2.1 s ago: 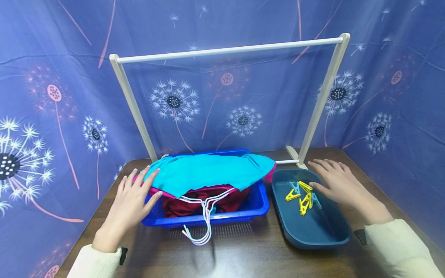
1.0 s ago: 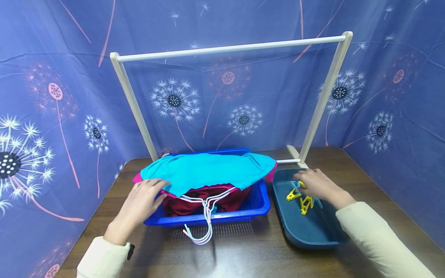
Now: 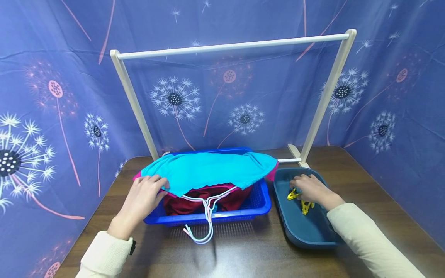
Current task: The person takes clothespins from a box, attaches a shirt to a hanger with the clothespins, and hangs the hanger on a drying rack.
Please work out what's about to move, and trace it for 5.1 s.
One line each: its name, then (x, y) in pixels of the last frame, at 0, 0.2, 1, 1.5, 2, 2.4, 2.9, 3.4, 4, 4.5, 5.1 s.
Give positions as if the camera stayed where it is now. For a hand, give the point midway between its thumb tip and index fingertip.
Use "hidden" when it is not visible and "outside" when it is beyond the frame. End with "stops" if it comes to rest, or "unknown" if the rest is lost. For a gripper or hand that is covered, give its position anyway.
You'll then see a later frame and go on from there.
yellow clothespin: (293, 195) (293, 195) (293, 196) (291, 194) (292, 192) (295, 186) (296, 179) (292, 168) (279, 154) (265, 150) (258, 152)
left hand: (168, 193) (168, 192) (166, 183) (166, 176) (166, 171) (166, 168) (166, 165) (167, 161) stops
right hand: (299, 195) (299, 196) (299, 194) (300, 193) (300, 193) (301, 187) (303, 181) (300, 170) (288, 154) (275, 150) (268, 150)

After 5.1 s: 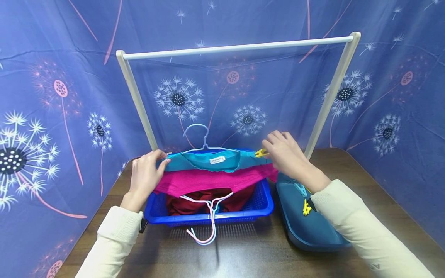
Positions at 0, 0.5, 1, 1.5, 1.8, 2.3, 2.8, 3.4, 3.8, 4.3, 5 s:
left hand: (171, 159) (170, 159) (170, 159) (170, 159) (171, 160) (171, 159) (166, 161) (160, 160) (158, 162) stops
right hand: (271, 151) (267, 150) (267, 148) (268, 147) (267, 147) (261, 149) (264, 148) (293, 151) (306, 163) (312, 184) (314, 201)

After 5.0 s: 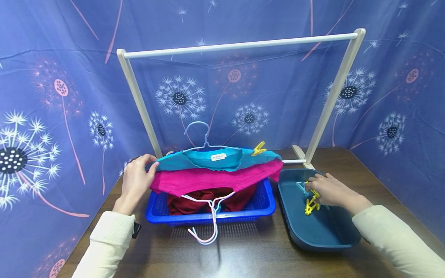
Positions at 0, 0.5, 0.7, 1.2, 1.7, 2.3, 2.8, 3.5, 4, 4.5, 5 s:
yellow clothespin: (310, 207) (310, 207) (310, 207) (309, 206) (307, 207) (308, 204) (310, 200) (309, 189) (301, 180) (290, 171) (268, 169)
right hand: (317, 201) (318, 206) (316, 207) (315, 206) (315, 207) (317, 206) (317, 201) (316, 191) (310, 181) (297, 172) (278, 169)

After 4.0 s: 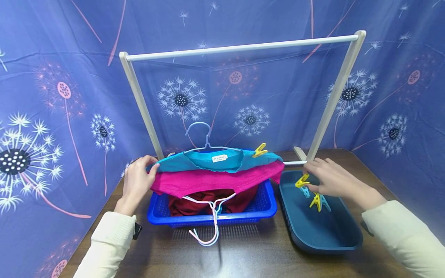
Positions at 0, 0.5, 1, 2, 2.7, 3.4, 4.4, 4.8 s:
yellow clothespin: (302, 181) (291, 172) (269, 170) (221, 170) (195, 164) hidden hidden hidden
right hand: (311, 182) (298, 174) (279, 171) (229, 169) (201, 159) (178, 149) (166, 150) (162, 152)

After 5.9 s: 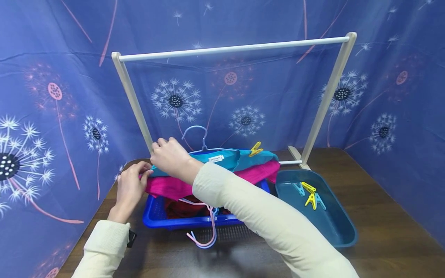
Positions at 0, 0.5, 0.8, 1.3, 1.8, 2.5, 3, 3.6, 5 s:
turquoise T-shirt on a blue hanger: (214, 160) (214, 160) (215, 160) (214, 162) (212, 162) (212, 161) (212, 162) (212, 156) (224, 131)
yellow clothespin: (256, 149) (256, 149) (256, 149) (256, 149) (256, 149) (256, 149) (256, 149) (256, 139) (277, 98)
yellow clothespin: hidden hidden (165, 151) (169, 154) (169, 154) (169, 154) (169, 154) (169, 145) (179, 95)
left hand: (153, 170) (152, 170) (153, 169) (153, 169) (153, 168) (153, 167) (153, 167) (154, 161) (160, 111)
right hand: (159, 156) (167, 156) (174, 160) (199, 159) (235, 149) (272, 148) (268, 155) (271, 146) (293, 107)

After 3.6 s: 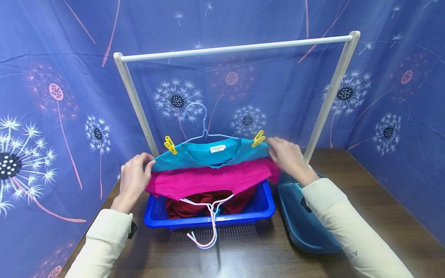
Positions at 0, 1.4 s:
turquoise T-shirt on a blue hanger: (213, 156) (225, 131)
yellow clothespin: (258, 139) (278, 97)
yellow clothespin: (170, 145) (180, 95)
left hand: (155, 161) (161, 111)
right hand: (273, 146) (295, 107)

